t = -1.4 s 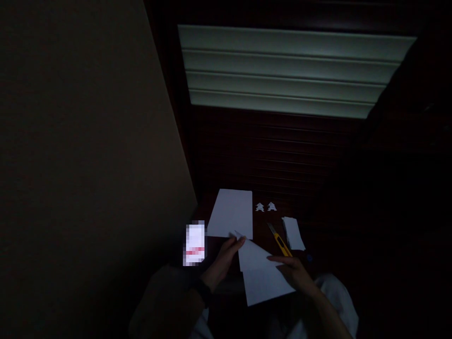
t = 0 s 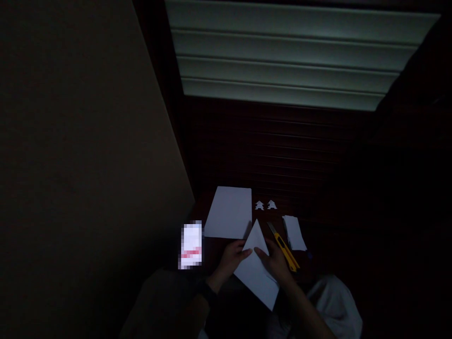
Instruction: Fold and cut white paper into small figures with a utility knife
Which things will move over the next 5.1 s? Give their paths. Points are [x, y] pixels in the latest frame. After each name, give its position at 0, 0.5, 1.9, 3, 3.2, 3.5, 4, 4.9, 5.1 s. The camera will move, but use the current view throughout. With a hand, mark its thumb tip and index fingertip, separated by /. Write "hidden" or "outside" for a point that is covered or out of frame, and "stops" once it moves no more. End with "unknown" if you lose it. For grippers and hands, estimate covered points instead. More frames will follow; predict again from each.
right hand: [260, 249]/[260, 240] [261, 251]/[258, 247] [270, 213]/[271, 206] [274, 207]/[273, 202] [274, 208]/[274, 205] [277, 203]/[278, 203] [276, 207]/[279, 208] [270, 205]/[268, 201] [268, 201]/[269, 199]

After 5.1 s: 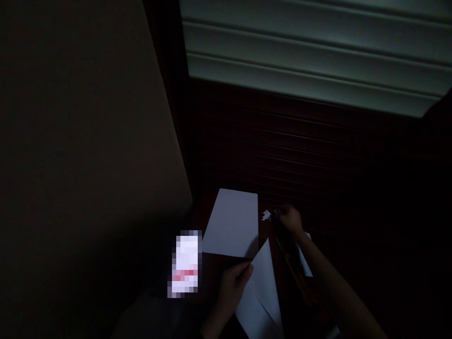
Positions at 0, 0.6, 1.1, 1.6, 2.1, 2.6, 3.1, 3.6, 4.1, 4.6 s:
folded white paper sheet: [261, 295] [260, 294] [259, 294] [261, 295] [263, 300] [263, 298] [266, 311] outside outside outside
small white paper tree cutout: [266, 216] [271, 219] [276, 216] [282, 221] stops
left hand: [252, 268]/[255, 262] [252, 268]/[255, 262] [252, 268]/[256, 263] [251, 266]/[250, 258] [260, 275]/[257, 261] [253, 270]/[252, 259] [259, 285]/[258, 272] [260, 309]/[260, 289] [259, 323]/[259, 299] [257, 337]/[256, 313]
right hand: [277, 211]/[278, 208] [277, 224]/[275, 217] [283, 219]/[280, 214] [274, 276]/[274, 262] [275, 282]/[270, 271] [278, 286]/[271, 275] [281, 271]/[274, 266] [286, 280]/[282, 275] [288, 290]/[283, 288] [291, 299]/[286, 291]

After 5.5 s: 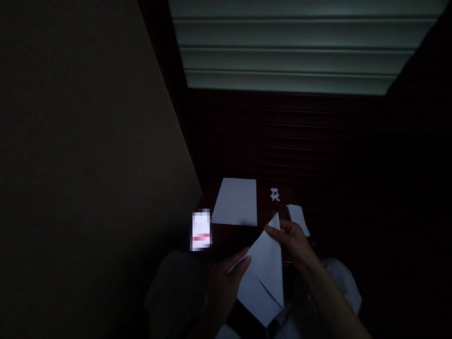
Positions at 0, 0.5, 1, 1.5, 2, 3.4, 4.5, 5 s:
folded white paper sheet: [263, 274] [264, 264] [265, 271] [264, 274] stops
left hand: [248, 259]/[249, 250] [257, 255]/[259, 237] [260, 251]/[265, 239] [259, 253]/[266, 240] [261, 255]/[266, 242] [259, 255]/[266, 245] stops
right hand: [270, 229]/[269, 230] [267, 235]/[265, 234] [272, 236]/[270, 239] [274, 234]/[274, 234] [278, 234]/[278, 235] [279, 236]/[280, 232] [284, 232]/[282, 234] [281, 233]/[279, 236]

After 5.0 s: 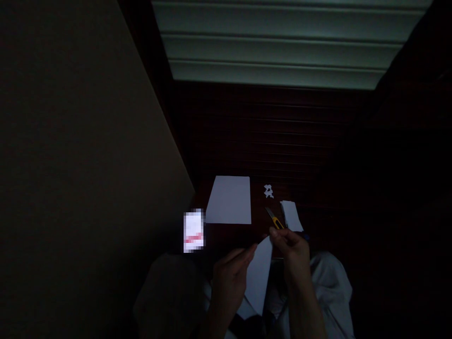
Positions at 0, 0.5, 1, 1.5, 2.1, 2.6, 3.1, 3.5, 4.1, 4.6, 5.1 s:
folded white paper sheet: [256, 279] [257, 280] [255, 278] [257, 281] [256, 285] [254, 278] [250, 270] [248, 283] [246, 283] [247, 281] [255, 271]
left hand: [251, 258]/[259, 246] [249, 257]/[255, 245] [249, 254]/[254, 242] [251, 255]/[256, 243] [249, 257]/[252, 245] [245, 255]/[247, 242] [239, 252]/[240, 241] [241, 241]/[240, 232] [243, 233]/[245, 244] [244, 239]/[246, 245] [243, 250]/[243, 236]
right hand: [273, 232]/[271, 236] [280, 228]/[274, 227] [269, 232]/[268, 234] [270, 232]/[268, 235] [267, 233]/[264, 236] [260, 235]/[257, 243] [257, 238]/[255, 245] [249, 250]/[249, 260] [253, 249]/[256, 260] [258, 245]/[259, 256] [264, 238]/[264, 251]

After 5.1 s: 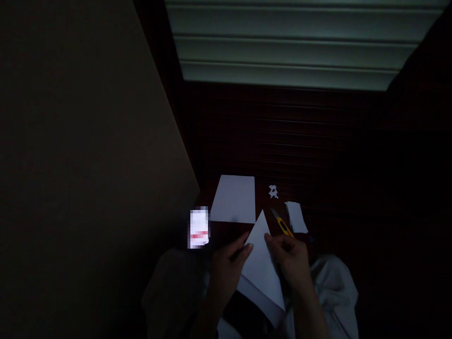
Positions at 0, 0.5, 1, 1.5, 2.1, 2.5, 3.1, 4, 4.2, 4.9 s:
folded white paper sheet: [261, 268] [258, 269] [258, 269] [256, 268] [254, 272] [251, 277] [251, 282] [251, 285] [253, 284] [247, 276]
left hand: [249, 247]/[248, 234] [244, 245]/[247, 236] [246, 248]/[246, 236] [242, 247]/[245, 238] [239, 246]/[241, 236] [242, 245]/[246, 246] [246, 229]/[248, 235] [256, 234]/[254, 236] [258, 234]/[255, 235] [252, 230]/[246, 236]
right hand: [270, 236]/[269, 250] [266, 239]/[262, 247] [266, 238]/[263, 248] [265, 242]/[263, 257] [263, 242]/[265, 255] [261, 248]/[262, 262] [257, 253]/[260, 266] [260, 258]/[269, 273] stops

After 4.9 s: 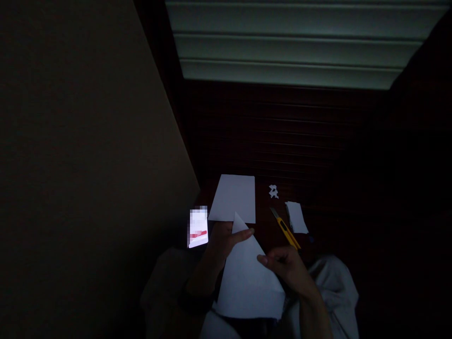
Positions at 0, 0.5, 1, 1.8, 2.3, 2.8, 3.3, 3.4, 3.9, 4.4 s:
folded white paper sheet: [247, 277] [239, 263] [245, 250] [243, 258] [244, 255] [230, 279] [249, 276] [246, 279] [230, 284] [240, 289]
left hand: [252, 230]/[246, 236] [239, 220]/[233, 224] [245, 227]/[241, 230] [244, 220]/[238, 227] [231, 215]/[237, 220] [243, 238]/[252, 244] [257, 259]/[261, 263] [255, 259]/[258, 266] [240, 266]/[241, 270] [246, 271]/[247, 279]
right hand: [262, 258]/[273, 274] [264, 261]/[275, 276] [279, 247]/[273, 238] [270, 259]/[266, 265] [288, 246]/[283, 236] [265, 258]/[259, 264] [272, 258]/[264, 263] [274, 261]/[269, 272] [298, 261]/[294, 269] [266, 265]/[270, 274]

